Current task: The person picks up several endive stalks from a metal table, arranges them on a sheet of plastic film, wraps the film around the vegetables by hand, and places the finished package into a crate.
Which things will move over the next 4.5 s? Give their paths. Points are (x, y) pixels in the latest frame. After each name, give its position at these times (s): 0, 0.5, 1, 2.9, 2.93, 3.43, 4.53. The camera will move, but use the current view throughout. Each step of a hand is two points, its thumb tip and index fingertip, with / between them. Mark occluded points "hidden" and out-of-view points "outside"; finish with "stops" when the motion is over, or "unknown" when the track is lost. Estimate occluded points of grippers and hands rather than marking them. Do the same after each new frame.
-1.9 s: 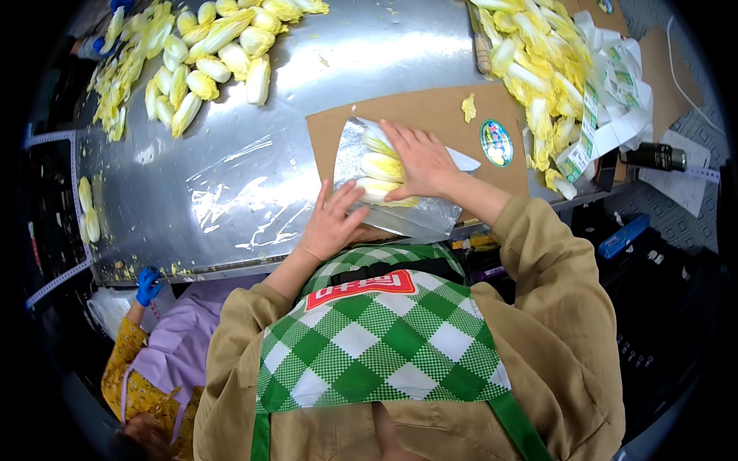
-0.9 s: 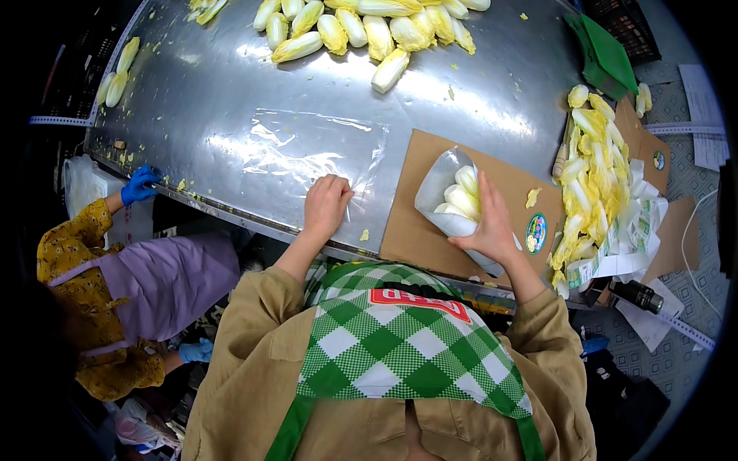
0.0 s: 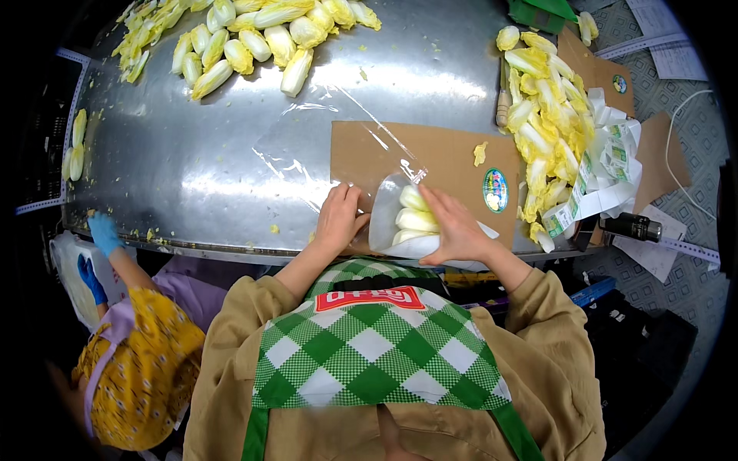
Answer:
silver foil sheet: (413, 221) (417, 230) (400, 204) (470, 159) (471, 157) (439, 154) (510, 74)
bunch of three endives: (415, 217) (415, 225) (408, 191) hidden hidden (407, 168) (364, 151)
clear plastic bag: (337, 156) (338, 154) (335, 140) (443, 142) (443, 144) (412, 170) (392, 161)
left hand: (367, 217)/(361, 199) (355, 203)/(351, 201) (358, 196)/(359, 192) (452, 174)/(448, 168) (448, 173)/(444, 169) (382, 184)/(387, 178) (356, 191)/(364, 162)
right hand: (425, 261)/(425, 184) (432, 265)/(415, 193) (408, 229)/(427, 159) (413, 161)/(419, 124) (418, 166)/(420, 133) (451, 218)/(439, 208) (441, 115)/(444, 114)

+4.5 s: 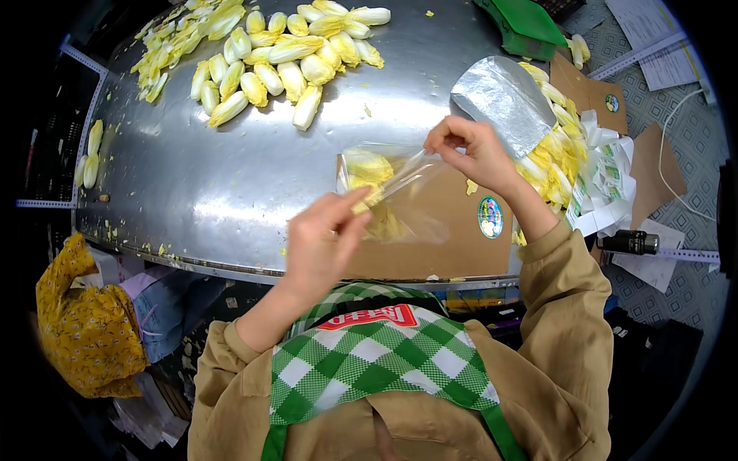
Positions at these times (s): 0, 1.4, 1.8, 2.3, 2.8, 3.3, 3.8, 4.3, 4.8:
bunch of three endives: (368, 182) (378, 198) (378, 198) (378, 198) (375, 195) (370, 196) (368, 205) stops
clear plastic bag: (392, 190) (411, 221) (411, 221) (396, 218) (403, 211) (400, 218) (397, 223) (397, 218) (387, 224)
single endive: (307, 106) (428, 203) (528, 239) (436, 232) (403, 200) (399, 195) (376, 193) stops
left hand: (360, 216)/(367, 191) (412, 211)/(415, 196) (440, 198)/(443, 157) (350, 179)/(347, 166) (352, 169)/(358, 164) (356, 179)/(360, 163) (358, 180)/(361, 164) (361, 184)/(358, 158) (362, 238)/(379, 191)
right hand: (435, 148)/(438, 147) (509, 231)/(520, 195) (509, 256)/(529, 226) (434, 246)/(435, 222) (402, 221)/(404, 192) (399, 219)/(397, 190) (375, 211)/(376, 179) (391, 213)/(394, 190) (445, 295)/(418, 304)

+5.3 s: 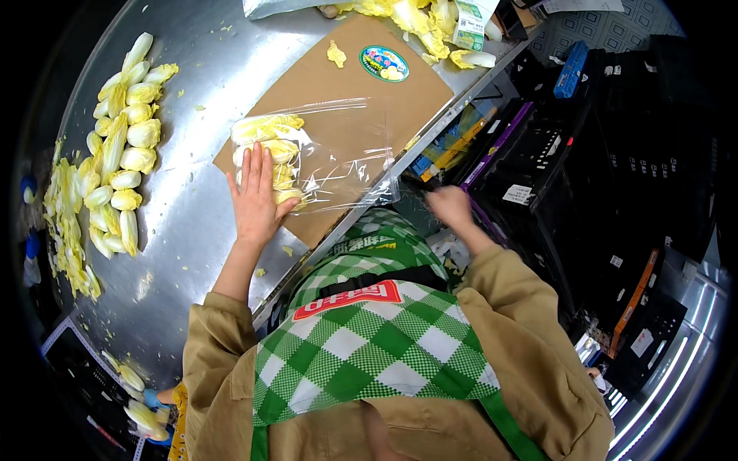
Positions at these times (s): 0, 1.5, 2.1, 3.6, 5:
bunch of three endives: (276, 165) (276, 165) (276, 165) (277, 170) (540, 181)
clear plastic bag: (316, 156) (316, 156) (316, 156) (288, 159) (520, 172)
single endive: (269, 152) (269, 152) (269, 152) (279, 152) (557, 162)
left hand: (297, 202)/(266, 150) (293, 211)/(269, 149) (299, 235)/(271, 212) (256, 214)/(270, 215) (468, 246)/(482, 194)
right hand: (430, 198)/(435, 206) (496, 289)/(498, 295) (431, 69)/(411, 61) (276, 106)/(298, 113) (581, 192)/(568, 169)

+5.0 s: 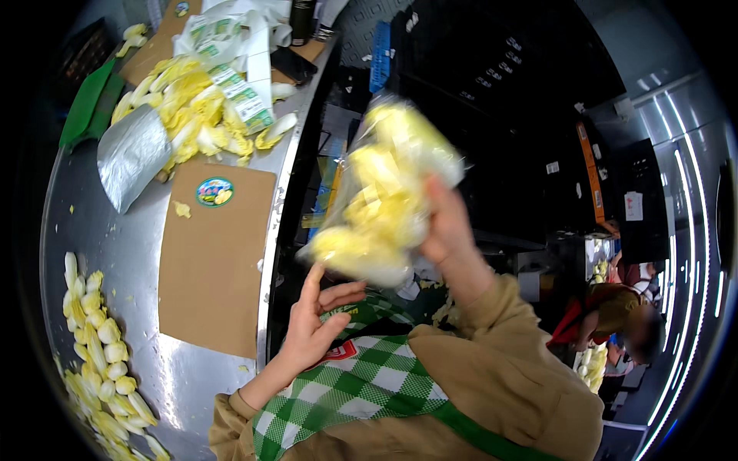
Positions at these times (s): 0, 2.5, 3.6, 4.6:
stack of clear bags with pink strips: hidden hidden (322, 368) (231, 387)
left hand: (343, 312)/(329, 259) (270, 441)/(256, 450) (285, 438)/(271, 450) (288, 394)/(276, 404)
right hand: (427, 177)/(408, 163) (194, 310)/(182, 300) (320, 358)/(325, 349) (229, 369)/(217, 368)

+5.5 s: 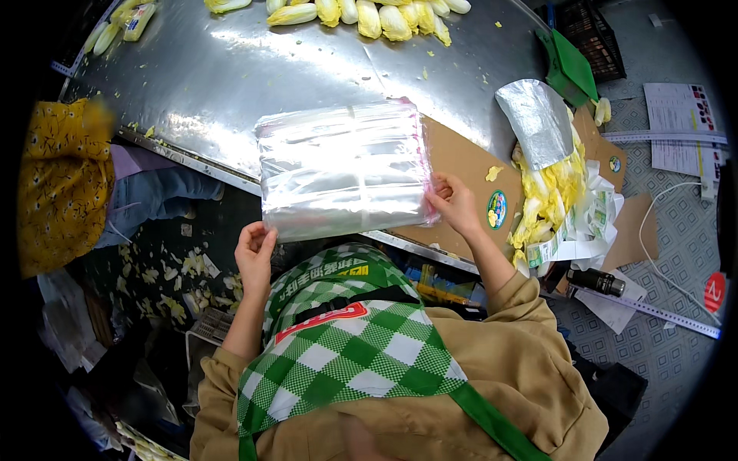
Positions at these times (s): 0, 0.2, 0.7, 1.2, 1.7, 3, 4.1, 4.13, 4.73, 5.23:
stack of clear bags with pink strips: (345, 169) (343, 170) (337, 170) (329, 170) (325, 172) (329, 169) (340, 166) (339, 165) (335, 170) (331, 163)
left hand: (272, 232)/(267, 225) (277, 232)/(266, 224) (277, 230)/(274, 221) (291, 228)/(289, 216) (288, 231)/(279, 219) (302, 219)/(303, 211) (320, 214)/(321, 216) (319, 213)/(319, 215) (286, 202)/(317, 207) (294, 209)/(331, 222)
right hand: (427, 197)/(434, 177) (425, 197)/(431, 179) (311, 235)/(306, 206) (301, 221)/(305, 198) (315, 198)/(321, 187) (329, 188)/(332, 189) (300, 171)/(300, 166) (299, 169)/(298, 164) (309, 229)/(322, 198) (309, 225)/(324, 197)

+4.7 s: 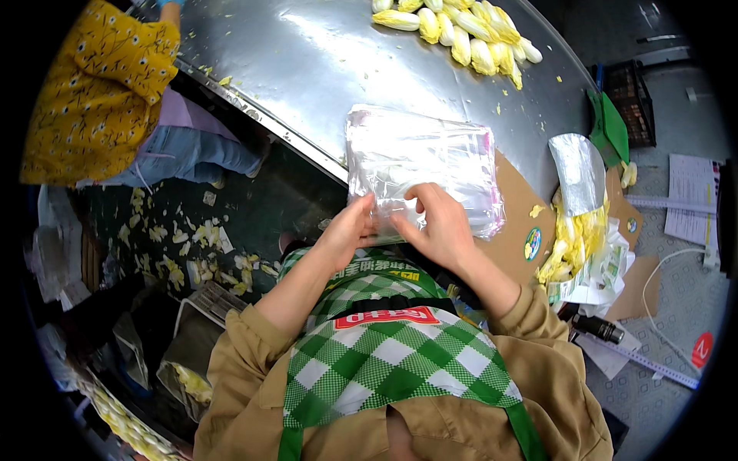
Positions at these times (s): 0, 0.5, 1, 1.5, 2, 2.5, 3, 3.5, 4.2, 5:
stack of clear bags with pink strips: (423, 173) (422, 166) (427, 162) (423, 161) (424, 166) (427, 168) (424, 172) (419, 171) (416, 175) (391, 231)
second bundle of clear bags with pink strips: hidden hidden hidden hidden hidden hidden hidden hidden (229, 207) (196, 284)
left hand: (366, 191)/(389, 204) (383, 199)/(402, 221) (384, 208)/(395, 201) (375, 186)/(374, 168) (357, 165)/(362, 160) (382, 201)/(384, 199) (349, 226)/(348, 224) (343, 274)/(351, 265) (123, 230)/(127, 227) (150, 334)/(147, 328)
right hand: (390, 222)/(407, 196) (384, 218)/(408, 195) (415, 204)/(418, 202) (431, 219)/(429, 214) (464, 232)/(456, 216) (375, 249)/(383, 223) (439, 179)/(445, 162) (384, 155)/(386, 153) (431, 160)/(431, 146) (441, 254)/(461, 280)

